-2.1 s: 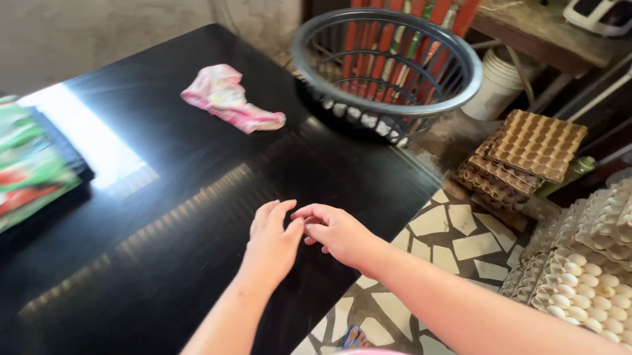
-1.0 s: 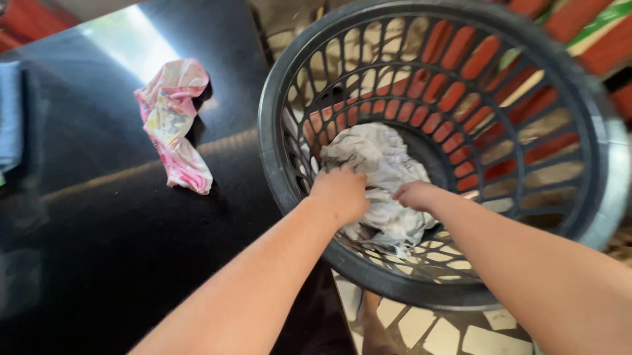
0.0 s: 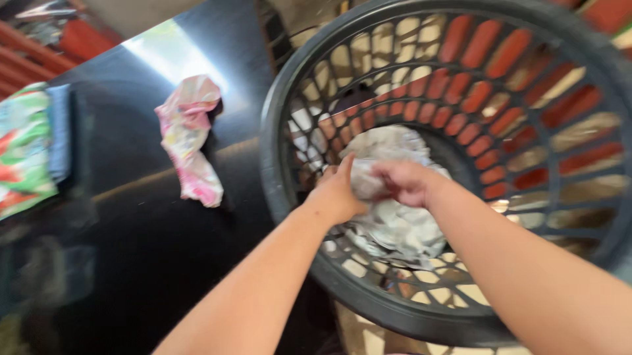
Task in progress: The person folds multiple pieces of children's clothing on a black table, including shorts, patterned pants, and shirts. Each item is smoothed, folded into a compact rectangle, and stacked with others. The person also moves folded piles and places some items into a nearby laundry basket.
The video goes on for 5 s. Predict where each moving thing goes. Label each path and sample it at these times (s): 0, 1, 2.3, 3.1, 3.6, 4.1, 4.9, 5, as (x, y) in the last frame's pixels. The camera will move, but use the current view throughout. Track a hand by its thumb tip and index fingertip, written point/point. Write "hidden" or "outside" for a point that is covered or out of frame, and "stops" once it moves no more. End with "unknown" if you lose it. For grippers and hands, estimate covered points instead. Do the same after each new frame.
white pajama pants with blue cartoon print: (393, 202) outside outside outside outside outside outside outside
left hand: (365, 208)/(349, 153) outside unknown
right hand: (371, 172)/(364, 175) outside outside outside outside outside outside outside

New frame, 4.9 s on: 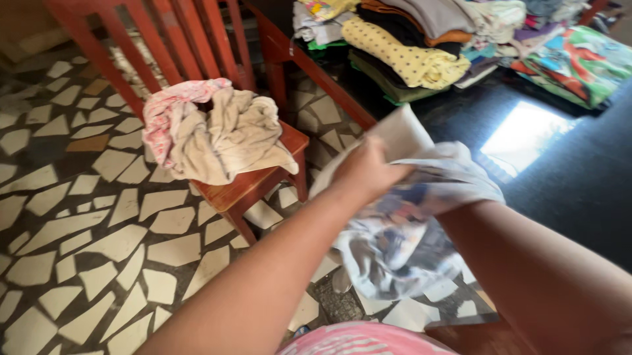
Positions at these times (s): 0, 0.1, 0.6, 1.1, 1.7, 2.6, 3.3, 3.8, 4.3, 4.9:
white pajama pants with blue cartoon print: (410, 212) (409, 202) (407, 206) (324, 191) (297, 212) (343, 200) (320, 242) (362, 231) (351, 228) (343, 204)
left hand: (421, 166)/(415, 157) (418, 165)/(413, 160) (422, 176)/(414, 168) (169, 154)/(172, 156) (306, 186)/(302, 152) (300, 166)/(309, 163) (386, 210)/(390, 205) (397, 205)/(415, 195) (366, 175)/(376, 176) (324, 161)/(324, 151)
right hand: (388, 142)/(379, 139) (387, 143)/(377, 139) (360, 152)/(350, 149) (444, 163)/(442, 161) (305, 167)/(299, 167) (411, 126)/(402, 121) (304, 184)/(300, 183) (322, 174)/(316, 173) (312, 175)/(307, 174) (314, 162)/(308, 162)

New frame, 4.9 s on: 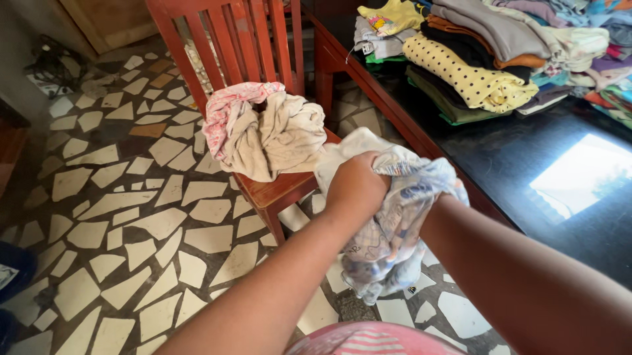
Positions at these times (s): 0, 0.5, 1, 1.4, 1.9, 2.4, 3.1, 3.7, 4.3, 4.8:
white pajama pants with blue cartoon print: (395, 217) (413, 234) (374, 221) (326, 210) (312, 202) (352, 203) (354, 194) (332, 169) (285, 215) (312, 190)
left hand: (384, 171)/(384, 162) (456, 197)/(472, 176) (329, 168)/(336, 172) (164, 159)/(180, 157) (255, 124)/(269, 125) (268, 190)/(267, 175) (246, 140)/(227, 138) (234, 116)/(245, 120) (330, 134)/(334, 126) (198, 120)/(215, 125)
right hand: (370, 171)/(363, 170) (367, 173)/(359, 172) (396, 195)/(388, 195) (482, 203)/(481, 201) (403, 191)/(394, 177) (462, 134)/(457, 130) (434, 153)/(416, 145) (452, 123)/(448, 121) (330, 189)/(314, 173) (434, 130)/(427, 126)

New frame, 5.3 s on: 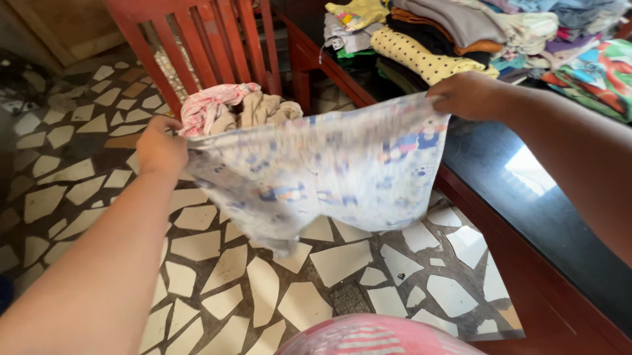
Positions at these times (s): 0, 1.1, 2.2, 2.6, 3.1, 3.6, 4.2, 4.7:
white pajama pants with blue cartoon print: (316, 173) (378, 186) (354, 191) (357, 191) (429, 191) (503, 204) (551, 166) (573, 201)
left hand: (186, 134)/(188, 129) (280, 176)/(278, 168) (394, 189)/(390, 175) (341, 213)/(340, 195) (329, 202)/(327, 208) (378, 182)/(383, 190) (435, 90)/(435, 99) (513, 157)/(517, 139)
right hand: (427, 121)/(419, 108) (474, 84)/(476, 70) (365, 137)/(355, 150) (357, 130)/(345, 146) (579, 109)/(561, 106) outside outside outside

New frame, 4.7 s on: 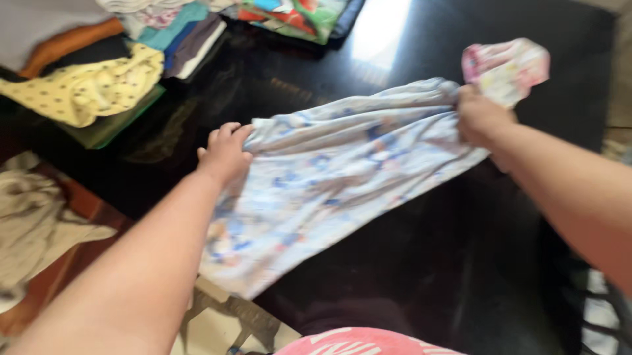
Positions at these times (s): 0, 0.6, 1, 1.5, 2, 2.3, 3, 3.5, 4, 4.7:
white pajama pants with blue cartoon print: (331, 173) (370, 167) (381, 144) (363, 152) (352, 161) (296, 193) (321, 173) (363, 156) (387, 162) (374, 164)
left hand: (248, 158)/(250, 129) (241, 186)/(243, 191) (250, 129)/(241, 121) (167, 167)/(167, 166) (181, 191)/(170, 184) (178, 178)/(195, 189) (173, 191)/(177, 191) (168, 191)/(172, 185) (192, 215)/(183, 209) (141, 202)/(127, 208)
right hand: (464, 114)/(467, 103) (528, 90)/(531, 80) (536, 92)/(538, 78) (408, 182)/(401, 173) (328, 236)/(322, 233) (227, 252)/(197, 269) outside (369, 208)/(358, 185) (426, 195)/(419, 180) (376, 215)/(373, 192)

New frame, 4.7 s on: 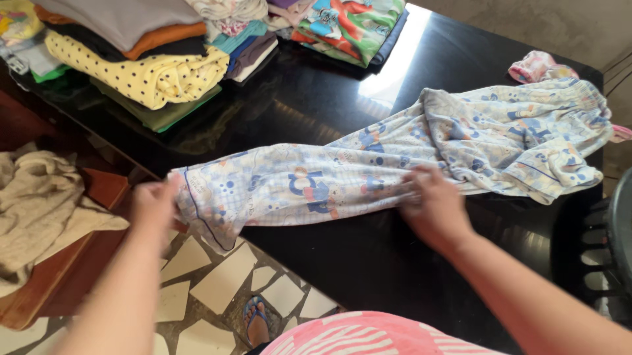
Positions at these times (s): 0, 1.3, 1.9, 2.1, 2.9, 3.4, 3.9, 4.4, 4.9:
white pajama pants with blue cartoon print: (410, 158) (398, 163) (394, 152) (400, 147) (377, 164) (385, 160) (384, 165) (363, 162) (388, 166)
left hand: (186, 182)/(169, 189) (187, 192)/(181, 190) (239, 132)/(253, 138) (244, 129)/(277, 146) (135, 151)/(134, 134) (174, 178)/(181, 143) (186, 219)/(166, 214) (168, 169)/(147, 160) (284, 199)/(271, 170)
right hand: (409, 205)/(406, 183) (438, 220)/(434, 216) (489, 119)/(491, 108) (369, 161)/(357, 133) (444, 153)/(441, 150) (458, 156)/(455, 153) (450, 201)/(444, 184) (448, 198)/(444, 187) (536, 167)/(553, 179)

